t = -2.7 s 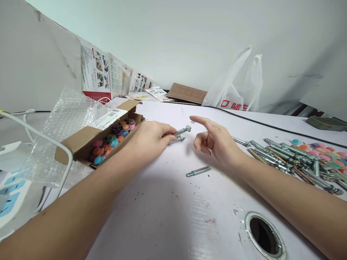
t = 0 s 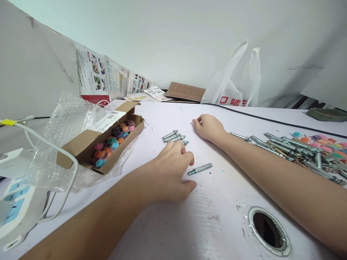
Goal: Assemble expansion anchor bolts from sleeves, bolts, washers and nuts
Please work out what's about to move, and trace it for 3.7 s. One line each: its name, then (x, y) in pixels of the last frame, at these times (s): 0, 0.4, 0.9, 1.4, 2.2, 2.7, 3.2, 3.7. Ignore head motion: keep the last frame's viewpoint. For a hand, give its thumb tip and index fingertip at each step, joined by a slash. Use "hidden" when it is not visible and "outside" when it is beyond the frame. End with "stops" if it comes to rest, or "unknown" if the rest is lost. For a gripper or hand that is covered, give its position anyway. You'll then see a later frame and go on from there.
silver expansion anchor bolt: (200, 169) (188, 153) (174, 133) (178, 131) (176, 137) (175, 133) (172, 128) (174, 130)
small silver hex nut: hidden hidden hidden (184, 123) (182, 136) (181, 131) (177, 126) (177, 129)
left hand: (195, 181)/(192, 170) (189, 148)/(188, 149) (181, 127)/(185, 132) (180, 132)/(182, 142) (173, 139)/(177, 138) (171, 134)/(171, 120) stops
right hand: (194, 121)/(196, 125) (192, 123)/(195, 126) (182, 125)/(180, 128) (186, 127)/(180, 123) (182, 130)/(185, 138) (188, 131)/(188, 144) (199, 117)/(198, 144) (196, 117)/(184, 133)

